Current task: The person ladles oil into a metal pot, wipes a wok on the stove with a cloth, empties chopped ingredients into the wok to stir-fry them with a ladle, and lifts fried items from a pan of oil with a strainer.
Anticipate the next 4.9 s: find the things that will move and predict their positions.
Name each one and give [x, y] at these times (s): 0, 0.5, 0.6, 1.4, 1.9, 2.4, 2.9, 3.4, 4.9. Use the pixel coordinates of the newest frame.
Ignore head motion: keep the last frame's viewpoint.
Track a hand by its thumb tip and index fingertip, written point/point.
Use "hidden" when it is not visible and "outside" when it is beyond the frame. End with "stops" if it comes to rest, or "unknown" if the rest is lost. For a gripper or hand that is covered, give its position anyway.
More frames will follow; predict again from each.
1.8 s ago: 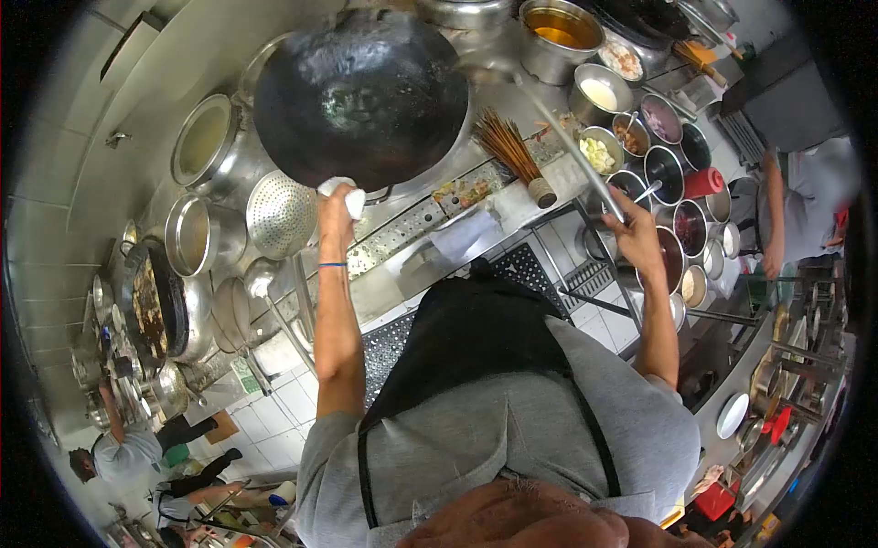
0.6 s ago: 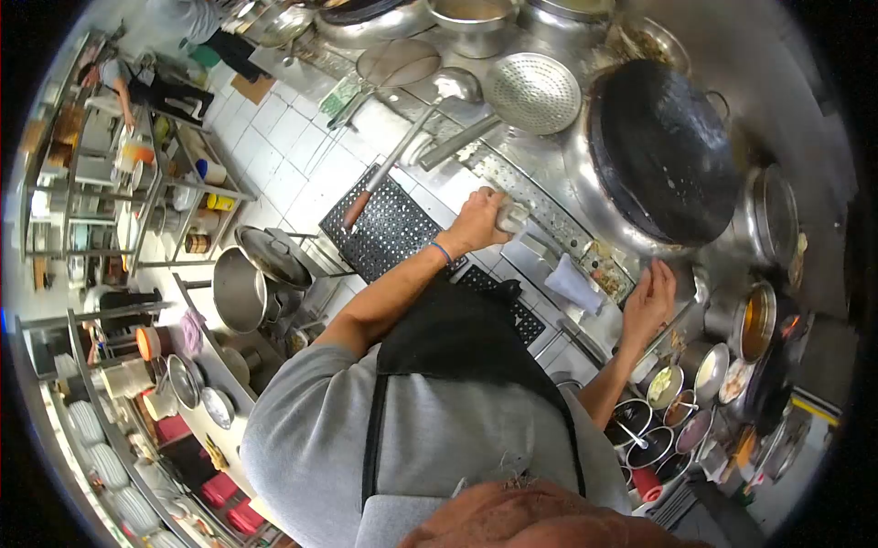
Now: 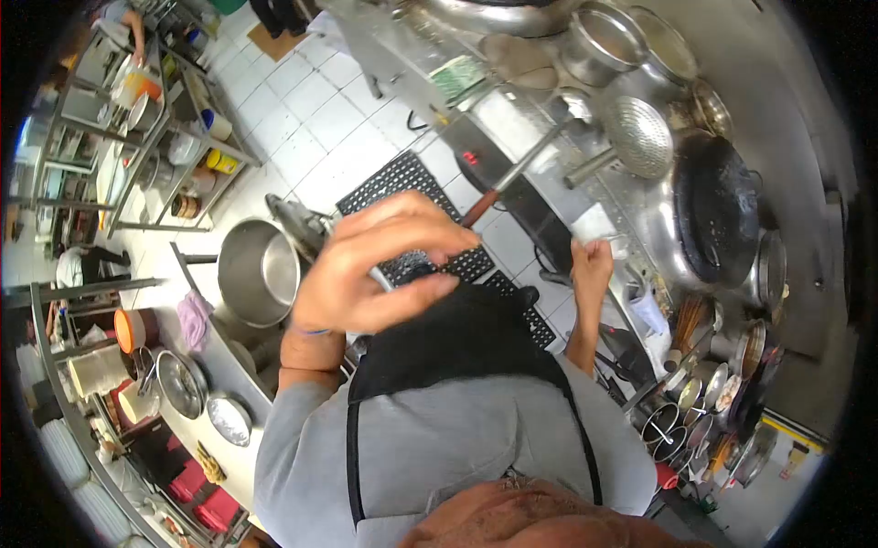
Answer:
pale blue cloth: [650, 318] [650, 318] [650, 318] [650, 318] [650, 318] [650, 318] [650, 318] [650, 318] [670, 277]
left hand: [456, 288]/[473, 242] [319, 230]/[335, 195] [338, 190]/[363, 155] [249, 76]/[254, 76] [262, 36]/[266, 38] outside outside [381, 36]/[381, 40] [325, 75]/[324, 81]
right hand: [578, 243]/[586, 254] [551, 122]/[562, 128] [557, 94]/[566, 102] [618, 64]/[619, 68] [621, 68]/[619, 70] [620, 60]/[616, 65] [584, 91]/[588, 107] [570, 230]/[582, 240] [679, 267]/[682, 279]

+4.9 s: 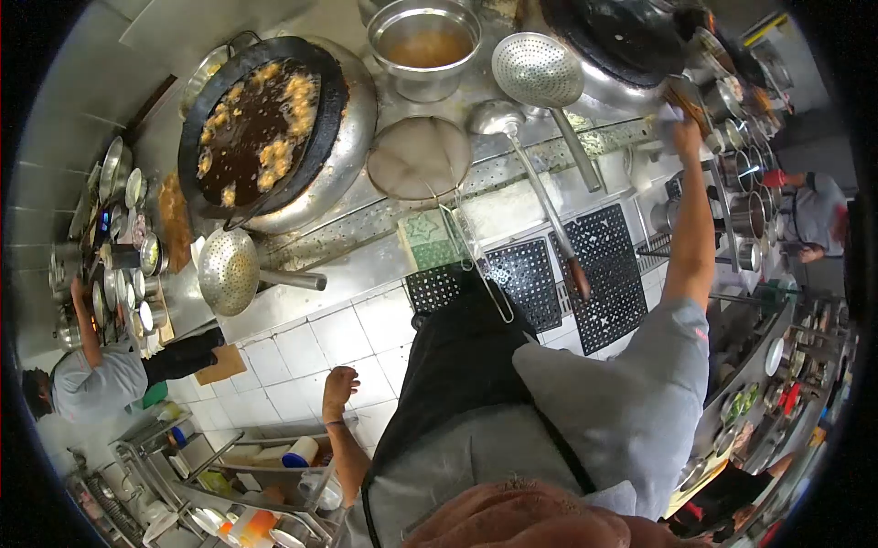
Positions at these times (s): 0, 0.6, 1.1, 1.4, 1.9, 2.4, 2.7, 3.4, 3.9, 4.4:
pale blue cloth: [672, 126] [523, 35] [476, 37] [477, 38] [478, 38] [478, 34] [479, 40] [496, 19] outside [122, 148]
steel pot of brown oil: [424, 48] [424, 48] [424, 48] [412, 43] [414, 42] [412, 43] [412, 46] [401, 34] [252, 34] [115, 198]
left hand: [350, 370]/[353, 371] [324, 413]/[326, 409] [318, 401]/[322, 397] [310, 382]/[312, 378] [300, 361]/[304, 358] [297, 355]/[300, 353] [297, 353]/[302, 352] [311, 358]/[317, 356] [328, 369]/[332, 366] [320, 401]/[323, 400]
right hand: [676, 119]/[680, 118] [535, 22]/[539, 23] [475, 26]/[487, 34] [467, 39]/[475, 45] [467, 44]/[472, 47] [469, 41]/[473, 42] [471, 46]/[471, 47] [482, 12]/[485, 19] outside [114, 153]/[127, 141]

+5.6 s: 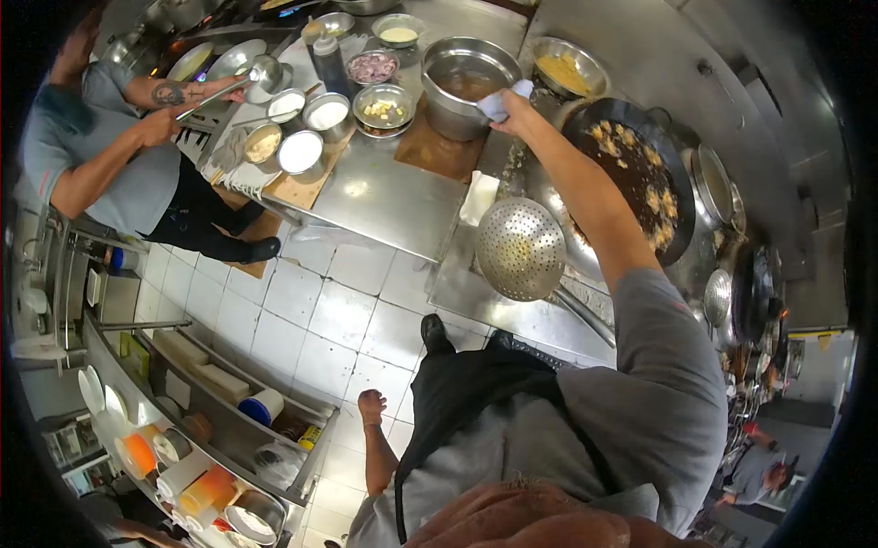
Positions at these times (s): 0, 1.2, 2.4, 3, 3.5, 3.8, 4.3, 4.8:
pale blue cloth: [502, 101] [630, 443] [728, 393] [723, 380] stops
steel pot of brown oil: [468, 88] [728, 355] hidden hidden hidden hidden hidden hidden
long steel ladle with wooden grip: [686, 355] [686, 355] [686, 355] [686, 355] [684, 349] [682, 322] stops
left hand: [374, 390]/[378, 389] [639, 430]/[637, 424] [700, 396]/[698, 390] [677, 406]/[674, 404] [681, 388]/[676, 391] [707, 370]/[698, 368] [708, 348]/[701, 343] [670, 347]/[666, 346]
right hand: [499, 91]/[495, 94] [671, 447]/[666, 435] [734, 399]/[734, 394] [668, 425]/[665, 426] [669, 436]/[666, 434] [672, 436]/[671, 435] [681, 418]/[679, 416] [663, 425]/[659, 423]

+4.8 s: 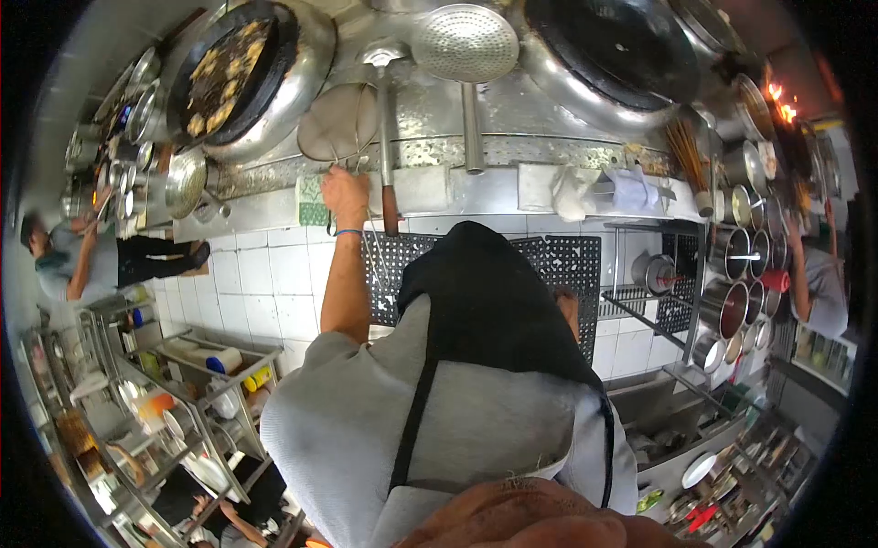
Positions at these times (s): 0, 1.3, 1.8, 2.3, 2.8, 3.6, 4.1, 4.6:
small steel bowl for chopped vegetables: hidden outside [552, 547] outside [691, 421] [737, 190] [745, 188] [749, 201]
left hand: [359, 172]/[340, 175] [627, 270]/[627, 246] [653, 341]/[659, 319] [652, 397]/[659, 383] [660, 354]/[657, 348] [699, 170]/[695, 168] [707, 175]/[704, 174] [720, 186]/[718, 184]
right hand: [556, 292]/[554, 290] [567, 481]/[567, 478] [562, 527]/[554, 530] [581, 532]/[579, 533] [646, 430]/[652, 425] [735, 212]/[734, 208] [749, 209]/[750, 205] [758, 216]/[757, 214]

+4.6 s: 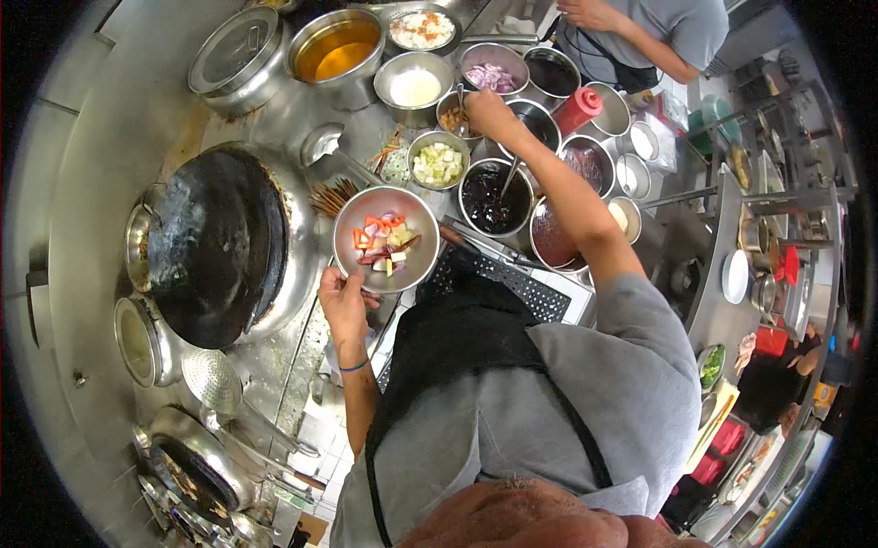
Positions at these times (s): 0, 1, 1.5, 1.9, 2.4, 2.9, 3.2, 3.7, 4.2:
small steel bowl for chopped vegetables: [386, 240] [391, 214] [196, 270] [162, 260] [162, 296] [341, 451] [462, 384] [704, 342] [739, 330]
left hand: [358, 269]/[355, 272] [370, 250]/[368, 250] [190, 305]/[190, 301] [168, 281]/[164, 275] [179, 305]/[179, 304] [337, 401]/[337, 398] [443, 389]/[445, 379] [514, 367]/[511, 359] [502, 369]/[493, 358]
right hand: [471, 114]/[468, 113] [415, 163]/[402, 155] [432, 240]/[429, 235] [457, 295]/[455, 292] [470, 308]/[471, 310] [426, 352]/[411, 335] [487, 349]/[475, 334] [680, 342]/[675, 336] [731, 321]/[728, 316]

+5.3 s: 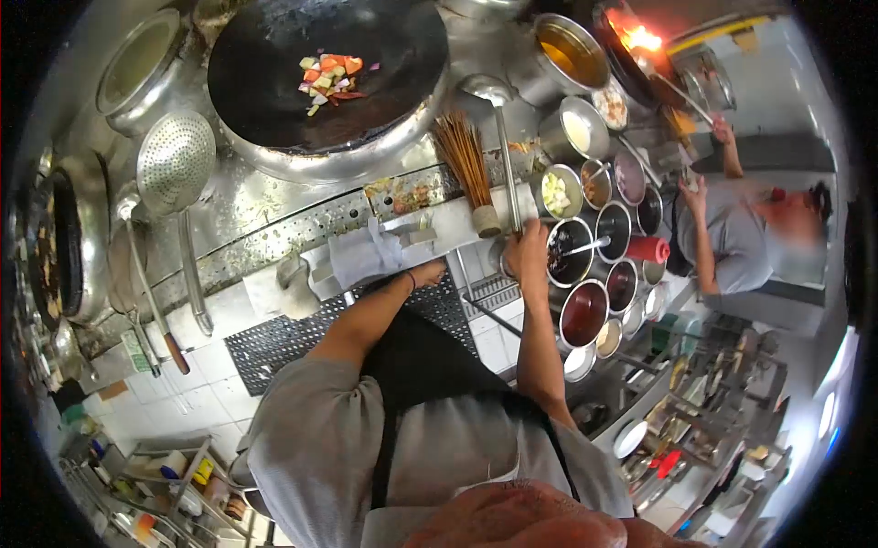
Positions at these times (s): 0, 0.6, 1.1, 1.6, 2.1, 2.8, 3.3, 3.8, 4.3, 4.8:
black wok: [329, 68] [329, 68] [329, 68] [329, 68] [344, 116] [337, 125] [335, 105] [320, 91] [337, 74] [340, 69]
long steel ladle with wooden grip: [505, 164] [607, 141] [615, 126] [482, 118] [452, 136] [448, 76] [435, 104] [459, 98] [491, 175] [570, 389]
left hand: [448, 266]/[447, 272] [423, 218]/[431, 216] [436, 236]/[442, 232] [402, 150]/[379, 171] [363, 128]/[348, 134] [375, 210]/[364, 216] [358, 146]/[345, 151] [350, 138]/[336, 151] [345, 174]/[343, 147] [345, 150]/[335, 149]
right hand: [515, 234]/[528, 221] [570, 214]/[572, 215] [609, 187]/[606, 174] [499, 227]/[499, 204] [490, 212]/[485, 178] [461, 135]/[461, 103] [484, 179]/[473, 143] [465, 199]/[475, 163] [483, 303]/[482, 283] [543, 439]/[552, 426]

